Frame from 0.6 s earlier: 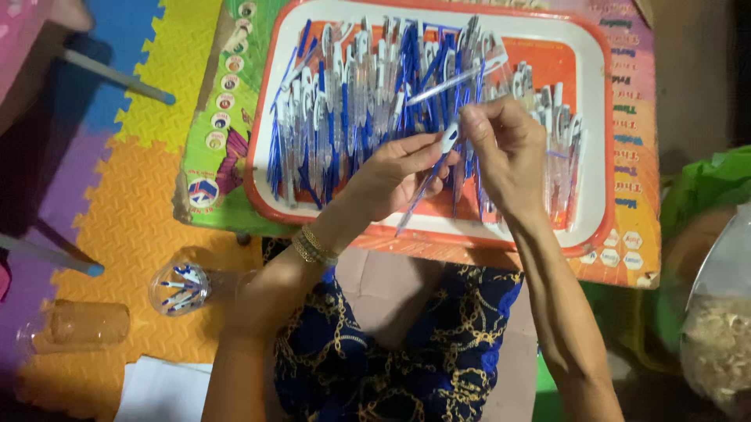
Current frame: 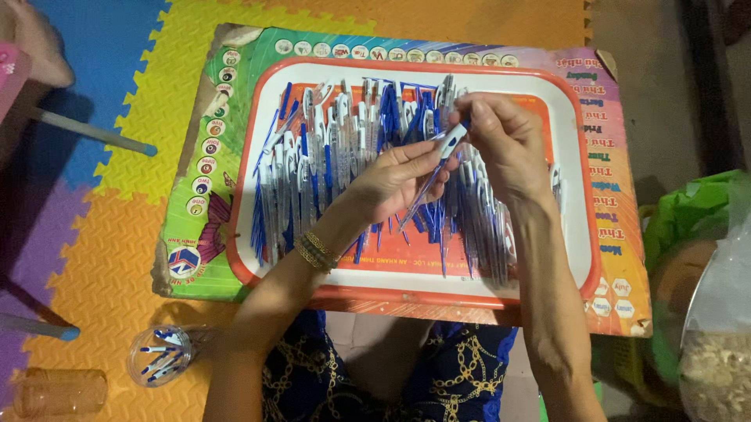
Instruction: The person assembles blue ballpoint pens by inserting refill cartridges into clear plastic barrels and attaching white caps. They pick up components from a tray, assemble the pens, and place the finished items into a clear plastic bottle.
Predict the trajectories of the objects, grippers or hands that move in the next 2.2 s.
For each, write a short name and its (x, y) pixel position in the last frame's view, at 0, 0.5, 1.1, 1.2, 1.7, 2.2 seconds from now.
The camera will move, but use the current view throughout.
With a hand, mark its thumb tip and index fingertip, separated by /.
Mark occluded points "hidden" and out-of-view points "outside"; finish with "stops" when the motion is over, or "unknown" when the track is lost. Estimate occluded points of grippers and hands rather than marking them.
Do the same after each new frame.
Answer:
blue and white ballpoint pen: (434, 173) (433, 181) (431, 189) (430, 188) (417, 189) (422, 195)
left hand: (440, 152)/(452, 143) (437, 161)/(449, 150) (437, 167)/(449, 156) (436, 166)/(448, 155) (426, 163)/(437, 155) (431, 170)/(443, 162)
right hand: (475, 104)/(458, 99) (465, 114)/(460, 111) (461, 120)/(462, 121) (457, 118)/(461, 118) (451, 122)/(448, 134) (451, 127)/(454, 136)

